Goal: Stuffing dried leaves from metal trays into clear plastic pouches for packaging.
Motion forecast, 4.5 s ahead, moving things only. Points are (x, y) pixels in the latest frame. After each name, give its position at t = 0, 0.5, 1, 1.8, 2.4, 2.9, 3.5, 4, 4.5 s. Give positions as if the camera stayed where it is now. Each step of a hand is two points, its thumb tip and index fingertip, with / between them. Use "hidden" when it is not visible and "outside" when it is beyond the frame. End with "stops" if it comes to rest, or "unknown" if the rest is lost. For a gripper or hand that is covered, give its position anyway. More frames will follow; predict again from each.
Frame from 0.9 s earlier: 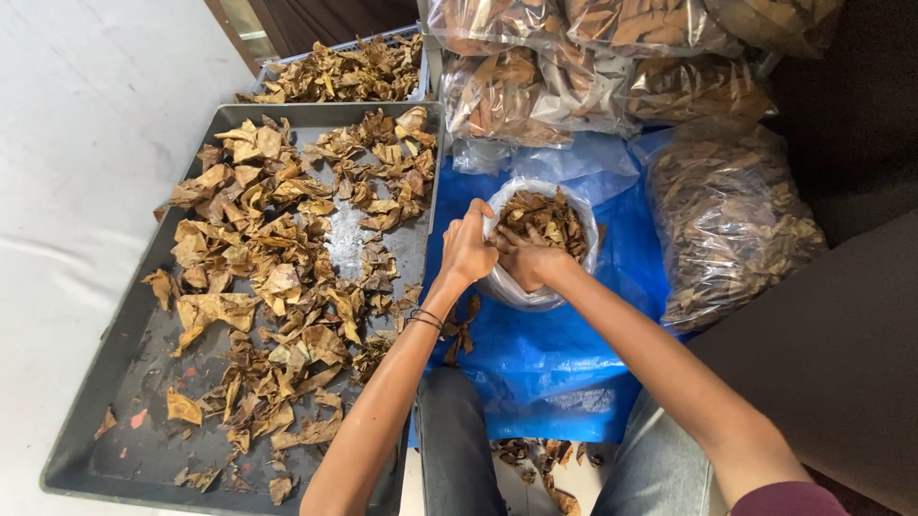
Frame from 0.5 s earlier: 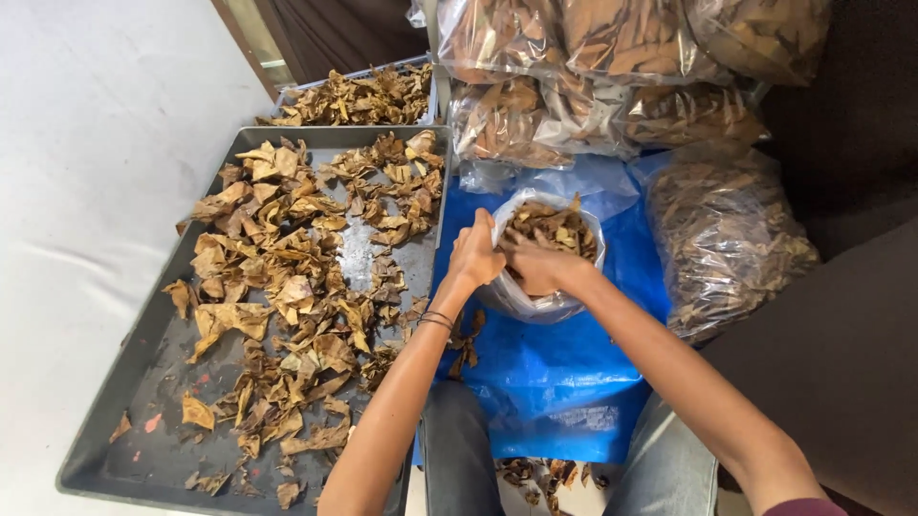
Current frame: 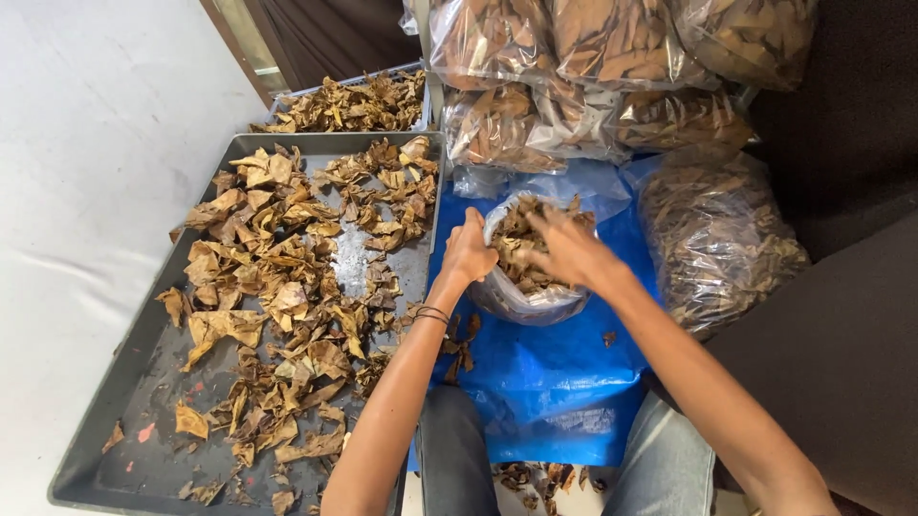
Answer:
handful of dried brown leaves: hidden hidden hidden hidden hidden (317, 345) (316, 334) (322, 332) (278, 338)
left hand: (485, 253)/(482, 227) (479, 259)/(477, 232) (482, 258)/(477, 230) (486, 255)/(473, 233) (425, 260)/(418, 245) (302, 348)/(299, 331) (291, 347)/(292, 334) (291, 342)/(295, 326) (252, 340)/(254, 321)
right hand: (518, 253)/(527, 215) (508, 274)/(524, 244) (509, 272)/(526, 239) (533, 244)/(540, 243) (441, 260)/(441, 264) (324, 334)/(332, 311) (345, 319)/(336, 305) (356, 311)/(342, 309) (305, 326)/(291, 316)

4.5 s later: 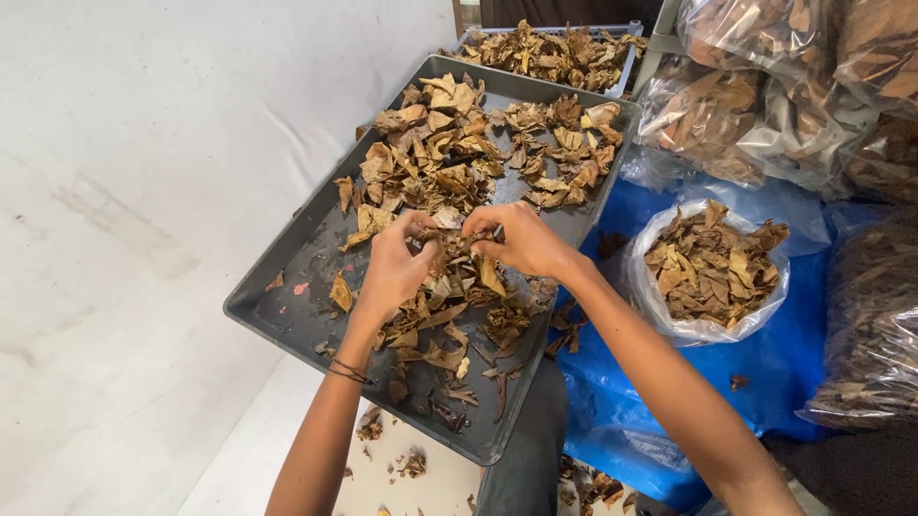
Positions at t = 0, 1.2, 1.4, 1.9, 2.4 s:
handful of dried brown leaves: (450, 249) (440, 273) (444, 256) (490, 226) (662, 182)
left hand: (429, 243)/(434, 228) (423, 279)/(429, 255) (426, 247)/(430, 236) (481, 239)/(486, 206) (649, 195)/(658, 162)
right hand: (476, 248)/(466, 234) (466, 265)/(441, 251) (466, 248)/(453, 241) (513, 218)/(498, 202) (683, 186)/(677, 163)

